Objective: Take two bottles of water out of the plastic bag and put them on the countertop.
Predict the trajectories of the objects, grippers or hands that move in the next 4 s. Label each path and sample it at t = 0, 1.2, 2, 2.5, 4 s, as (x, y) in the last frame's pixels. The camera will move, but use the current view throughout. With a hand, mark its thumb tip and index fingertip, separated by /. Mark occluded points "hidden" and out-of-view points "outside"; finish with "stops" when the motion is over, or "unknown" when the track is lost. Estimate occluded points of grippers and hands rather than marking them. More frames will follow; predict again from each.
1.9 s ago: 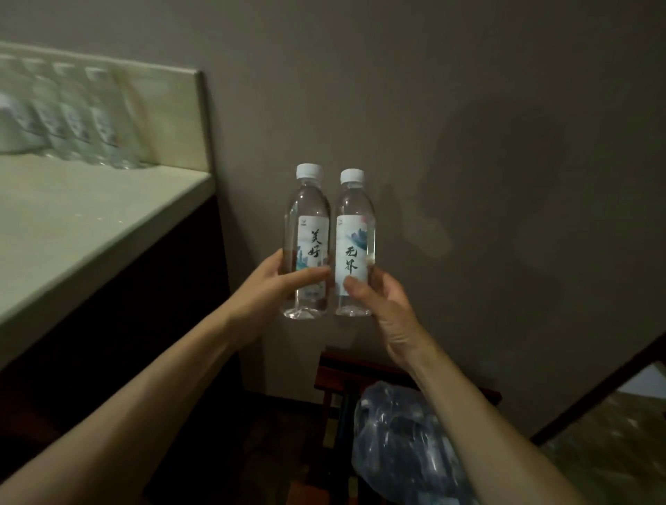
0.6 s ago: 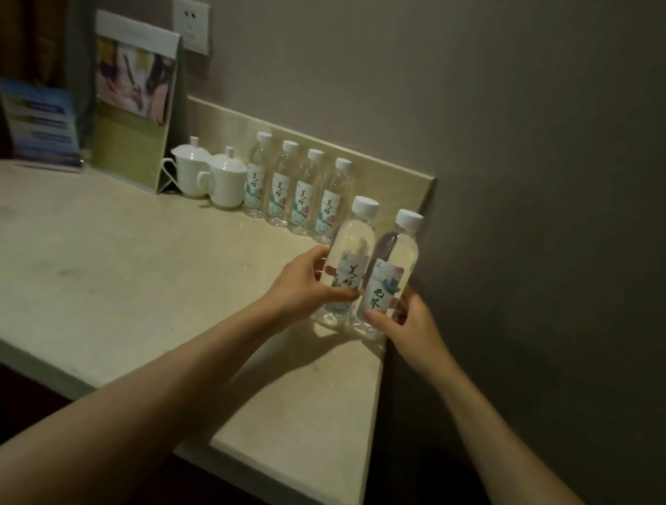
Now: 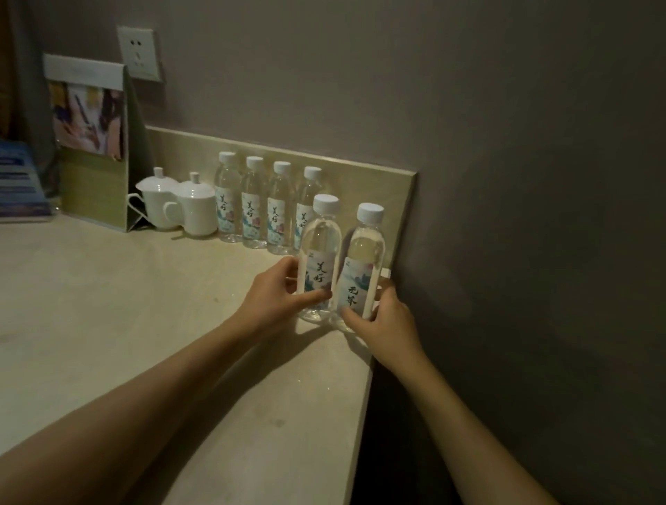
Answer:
clear water bottle with white cap: (318, 260) (318, 230) (328, 225) (332, 221) (334, 218)
clear water bottle with white cap: (360, 269) (360, 242) (361, 236) (362, 230) (368, 226)
left hand: (328, 291)/(314, 264) (332, 261)/(317, 254) (331, 260)/(321, 250) (331, 258)/(320, 258) (330, 256)/(328, 255)
right hand: (339, 309)/(361, 283) (339, 275)/(361, 261) (345, 269)/(369, 261) (346, 262)/(368, 255) (352, 259)/(373, 252)

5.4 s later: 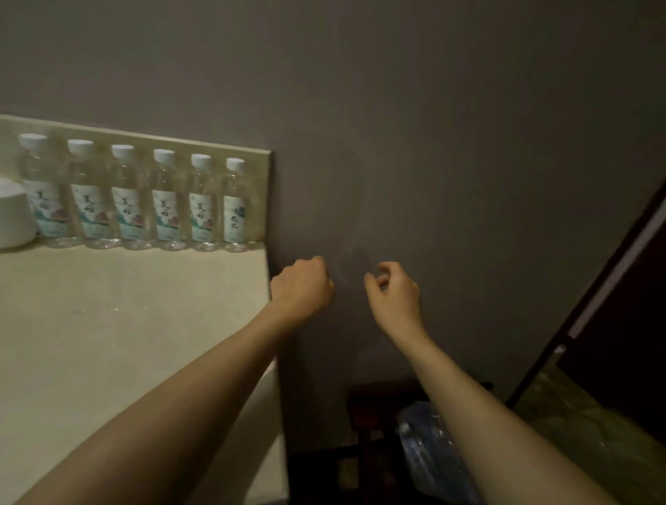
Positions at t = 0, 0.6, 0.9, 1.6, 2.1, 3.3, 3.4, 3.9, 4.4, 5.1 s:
clear water bottle with white cap: hidden hidden hidden hidden hidden hidden hidden (443, 445) (461, 438) (480, 440)
clear water bottle with white cap: hidden hidden hidden hidden hidden (448, 452) (449, 452) (455, 454) (474, 451) (502, 455)
left hand: (324, 272)/(317, 271) (471, 368)/(459, 368) (473, 385)/(460, 390) (470, 422)/(469, 429) (462, 449)/(460, 457) (450, 460)/(446, 475) (451, 460)/(448, 474) (454, 453)/(458, 460) (452, 430)/(467, 435) (495, 445)/(493, 453)
right hand: (369, 272)/(378, 262) (499, 362)/(501, 354) (497, 389)/(497, 387) (488, 434)/(482, 438) (466, 451)/(461, 451) (457, 469)/(464, 477) (456, 466)/(464, 476) (462, 467)/(461, 471) (464, 443)/(463, 451) (490, 440)/(494, 457)

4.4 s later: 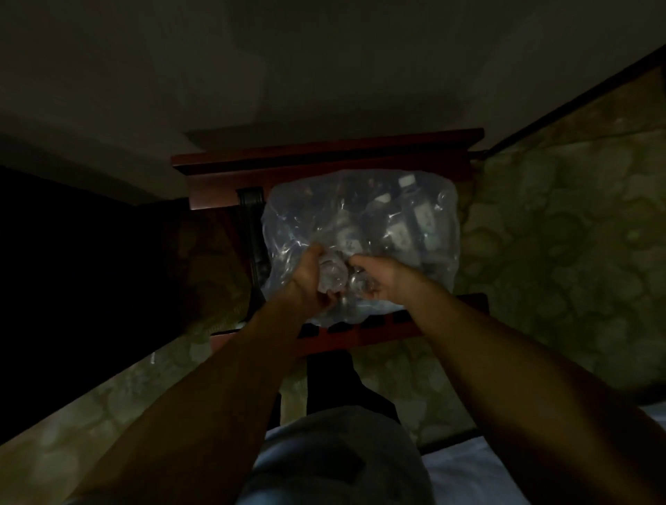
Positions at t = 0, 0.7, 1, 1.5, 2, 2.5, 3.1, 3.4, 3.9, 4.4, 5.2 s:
clear water bottle with white cap: (334, 266) (272, 387) (229, 487) hidden hidden hidden hidden hidden hidden hidden hidden
clear water bottle with white cap: (360, 273) (342, 376) (309, 461) hidden hidden hidden hidden hidden hidden hidden hidden
left hand: (326, 249)/(345, 263) (319, 370)/(321, 364) (273, 449)/(295, 431) unknown
right hand: (345, 264)/(345, 268) (338, 328)/(348, 336) (309, 387)/(331, 377) outside unknown

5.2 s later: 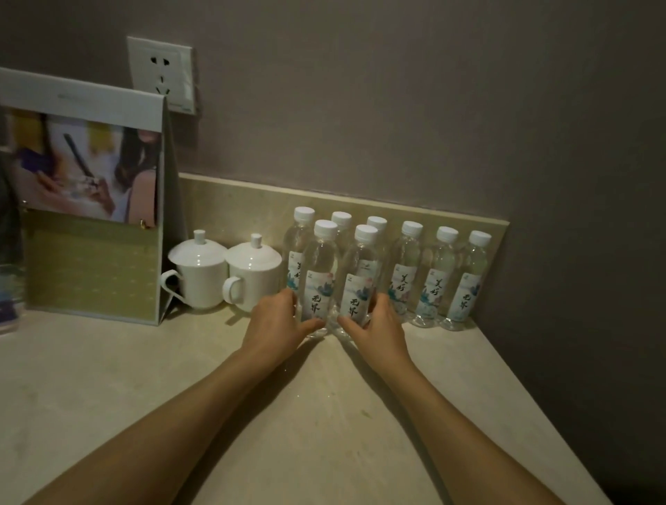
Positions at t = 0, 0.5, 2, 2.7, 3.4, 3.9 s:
left hand: (325, 319)/(306, 300) (320, 318)/(308, 299) (318, 318)/(306, 299) (375, 325)/(361, 346) outside outside
right hand: (337, 315)/(362, 297) (338, 312)/(359, 296) (337, 312)/(363, 296) (417, 331)/(434, 315) outside outside

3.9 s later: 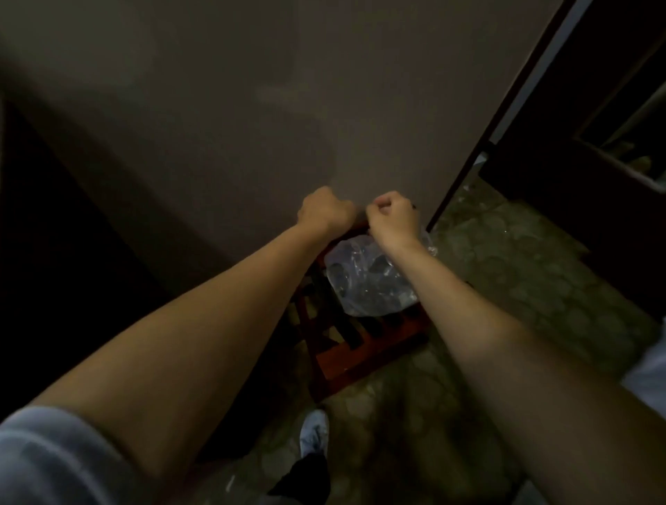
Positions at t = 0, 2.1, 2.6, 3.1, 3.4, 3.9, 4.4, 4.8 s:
clear water bottle with white cap: hidden hidden hidden (386, 286) (383, 283) (378, 276) (397, 263) (403, 246)
clear plastic bag of bottles: (375, 274) (382, 265) (381, 267) (381, 269) (382, 263) (387, 246) (389, 235) (385, 228)
right hand: (368, 204)/(369, 204) (387, 277)/(402, 265) unknown

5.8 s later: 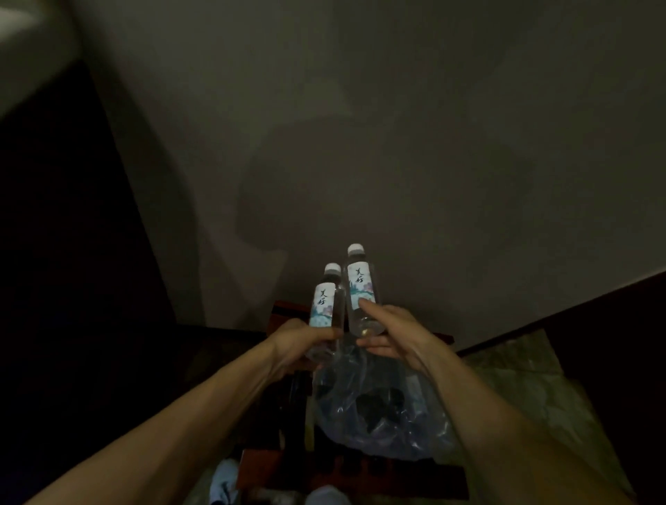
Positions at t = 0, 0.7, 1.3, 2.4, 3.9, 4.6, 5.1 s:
clear water bottle with white cap: (326, 310) (303, 245) hidden outside outside outside outside
clear water bottle with white cap: (363, 291) (365, 239) outside outside outside outside outside
left hand: (344, 334)/(334, 337) (326, 319)/(294, 250) outside outside outside outside outside
right hand: (357, 302)/(361, 310) (339, 310)/(346, 272) outside/(40, 68) outside outside outside outside

